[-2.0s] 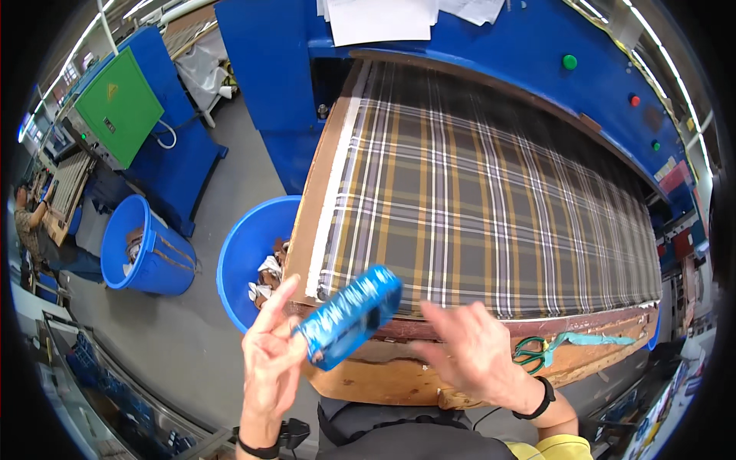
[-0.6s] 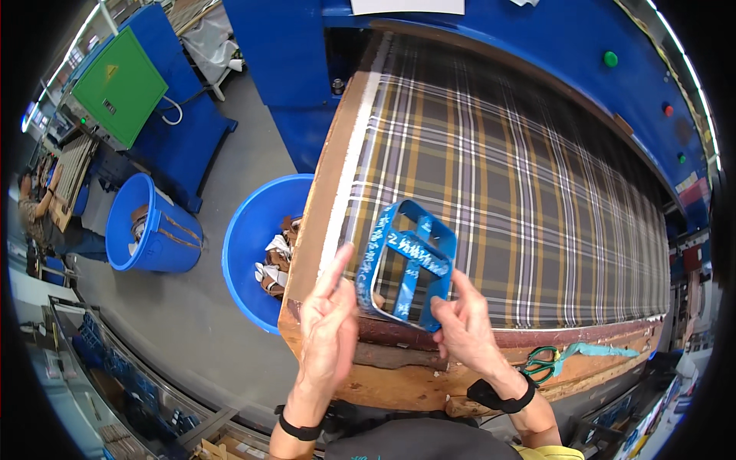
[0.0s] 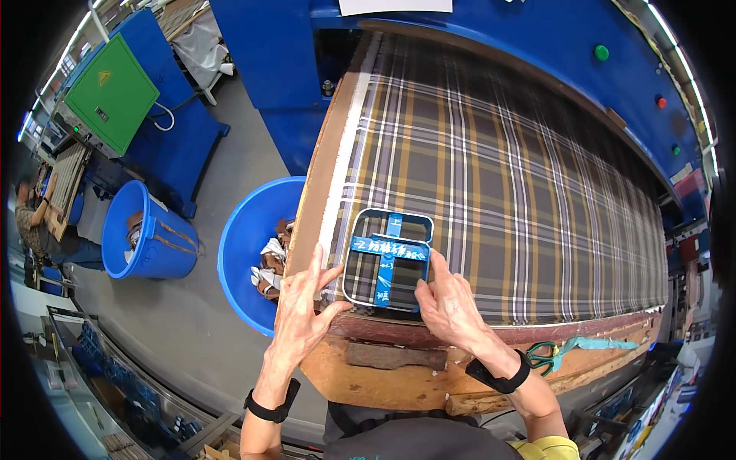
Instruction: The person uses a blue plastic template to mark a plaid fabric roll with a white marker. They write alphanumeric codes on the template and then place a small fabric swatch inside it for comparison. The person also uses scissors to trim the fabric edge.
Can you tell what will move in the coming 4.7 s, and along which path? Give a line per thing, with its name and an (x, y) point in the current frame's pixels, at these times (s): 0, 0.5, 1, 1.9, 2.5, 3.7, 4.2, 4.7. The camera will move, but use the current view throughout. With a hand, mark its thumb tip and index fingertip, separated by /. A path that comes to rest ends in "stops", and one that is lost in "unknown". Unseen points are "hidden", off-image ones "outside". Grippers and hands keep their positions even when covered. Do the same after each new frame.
left hand: (349, 310)/(317, 245) (350, 310)/(314, 245) (345, 307)/(316, 244) (331, 315)/(318, 259) (329, 316)/(318, 261) (331, 317)/(317, 261) (329, 315)/(318, 262) (332, 311)/(337, 270)
right hand: (426, 285)/(433, 254) (421, 285)/(430, 254) (418, 286)/(431, 253) (425, 306)/(433, 264) (416, 307)/(430, 260) (416, 302)/(430, 256) (417, 303)/(430, 257) (412, 299)/(427, 255)

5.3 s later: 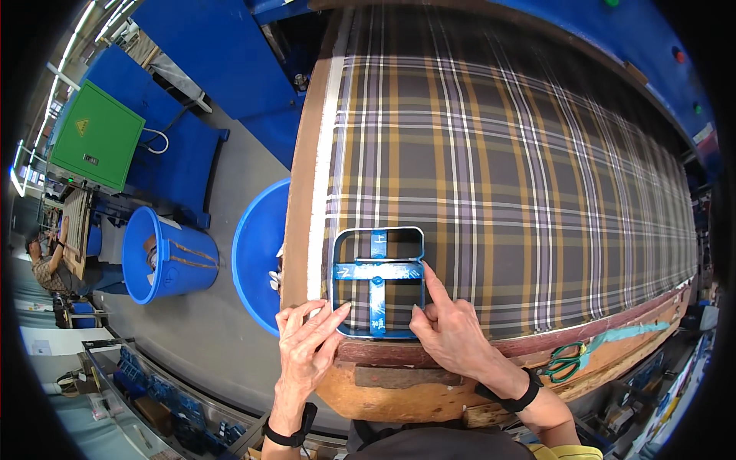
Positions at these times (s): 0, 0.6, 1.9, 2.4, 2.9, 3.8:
wooden sliding press table: (458, 389) (458, 389) (489, 375) (497, 339) (509, 344) (505, 338)
left hand: (340, 333)/(345, 308) (342, 331)/(346, 303) (358, 334)/(335, 311) (494, 401)/(496, 386) (494, 393)/(493, 385) (493, 388)/(493, 377)
right hand: (415, 314)/(431, 267) (420, 307)/(431, 264) (674, 205)/(669, 193) (704, 247)/(700, 244) unknown

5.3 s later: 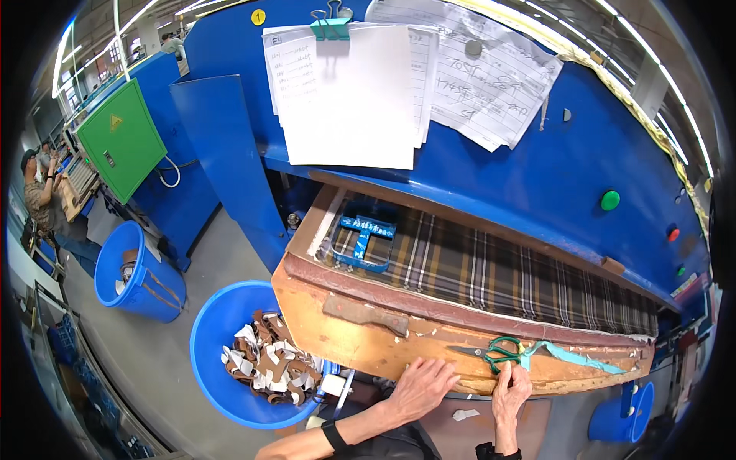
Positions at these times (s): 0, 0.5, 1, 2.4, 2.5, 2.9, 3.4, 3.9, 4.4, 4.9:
blue metal cutting die: (363, 237) (363, 237) (361, 252) stops
wooden sliding press table: (460, 345) (451, 350) (445, 369) (447, 374) (447, 374) (447, 374) (447, 374) (447, 374) (447, 374) (449, 353)
left hand: (453, 378)/(453, 365) (337, 257)/(322, 226) (328, 269)/(323, 246) (324, 262)/(322, 248) (324, 262)/(320, 249) (324, 261)/(320, 247) stops
right hand: (510, 365)/(506, 380) (509, 370)/(505, 385) (506, 384)/(506, 385) (506, 393)/(511, 386) (507, 390)/(512, 384) (508, 393)/(512, 386) (507, 393)/(512, 388) (507, 393)/(509, 390) (507, 395)/(512, 387) (507, 376)/(506, 386)

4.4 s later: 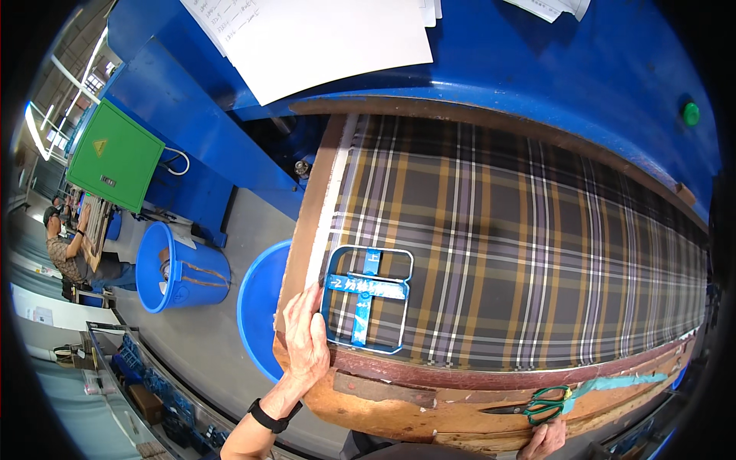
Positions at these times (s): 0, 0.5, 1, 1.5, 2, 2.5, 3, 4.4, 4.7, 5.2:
blue metal cutting die: (366, 297) (363, 299) (352, 357) stops
wooden sliding press table: (481, 407) (483, 401) (484, 406) (489, 395) (492, 408) (510, 420) (510, 420) (529, 458) outside outside
left hand: (318, 315)/(313, 287) (318, 310)/(314, 283) (301, 298)/(294, 265) (490, 444)/(503, 423) (493, 439)/(499, 423) unknown
right hand: (537, 430)/(545, 421) (540, 424)/(536, 430) (543, 414)/(536, 420) (543, 415)/(540, 417) (539, 420)/(536, 421) unknown

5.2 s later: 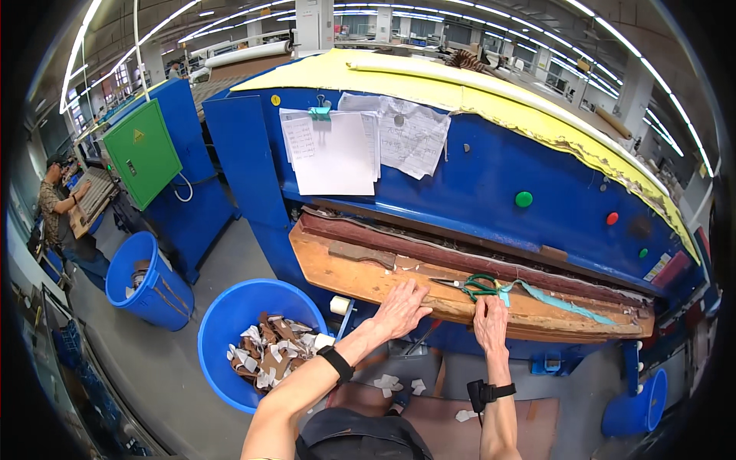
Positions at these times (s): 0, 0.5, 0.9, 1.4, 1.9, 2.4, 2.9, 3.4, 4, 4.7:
blue metal cutting die: (352, 231) (352, 231) (352, 231) (352, 231) (351, 242) (375, 218) (366, 235) (357, 243) (350, 250) (348, 250)
wooden sliding press table: (454, 287) (428, 330) (424, 337) (425, 347) stops
cut plaid fabric swatch: hidden hidden hidden hidden hidden (371, 224) (355, 246) (345, 272) (309, 241) (372, 261)
left hand: (428, 310)/(427, 290) (355, 284)/(355, 262) (333, 246)/(332, 228) (329, 256)/(332, 237) (323, 264)/(331, 241) (336, 244)/(333, 227) (356, 246)/(340, 227) (336, 264)/(325, 240) (301, 239)/(280, 225) (361, 255)/(351, 238)
right hand: (482, 302)/(482, 304) (467, 327)/(471, 337) (469, 337)/(469, 350) (436, 290)/(437, 298) (344, 273)/(341, 267) (384, 214)/(384, 223) (375, 228)/(375, 241) (366, 242)/(370, 244) (337, 272)/(342, 268) (398, 240)/(379, 245)

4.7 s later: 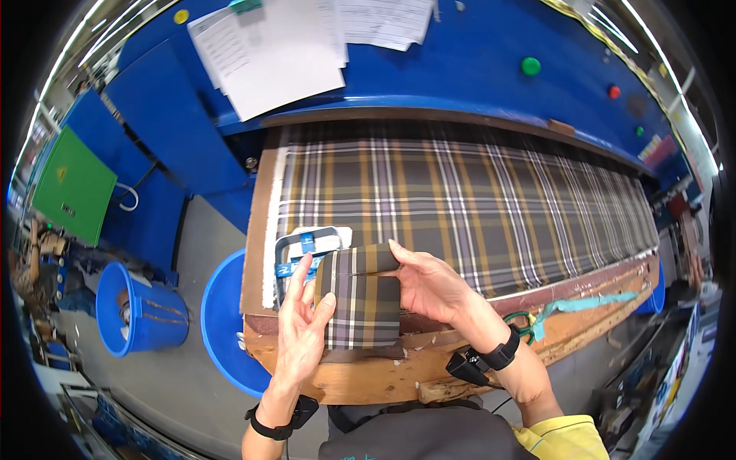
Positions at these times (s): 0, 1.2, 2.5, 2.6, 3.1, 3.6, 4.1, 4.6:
cut plaid fabric swatch: (359, 298) (450, 291) (440, 298) (441, 298) (442, 293) (443, 283) stops
left hand: (335, 299)/(307, 254) (419, 306)/(409, 259) (419, 285)/(404, 253) (419, 284)/(404, 251) (422, 279)/(407, 247) (419, 270)/(405, 239) (415, 267)/(401, 237) (418, 276)/(403, 239)
right hand: (399, 238)/(365, 254) (475, 267)/(464, 273) (463, 283)/(455, 282) (464, 282)/(455, 280) (467, 277)/(460, 276) (469, 266)/(466, 270) (466, 259)/(476, 273) (464, 262)/(477, 277)

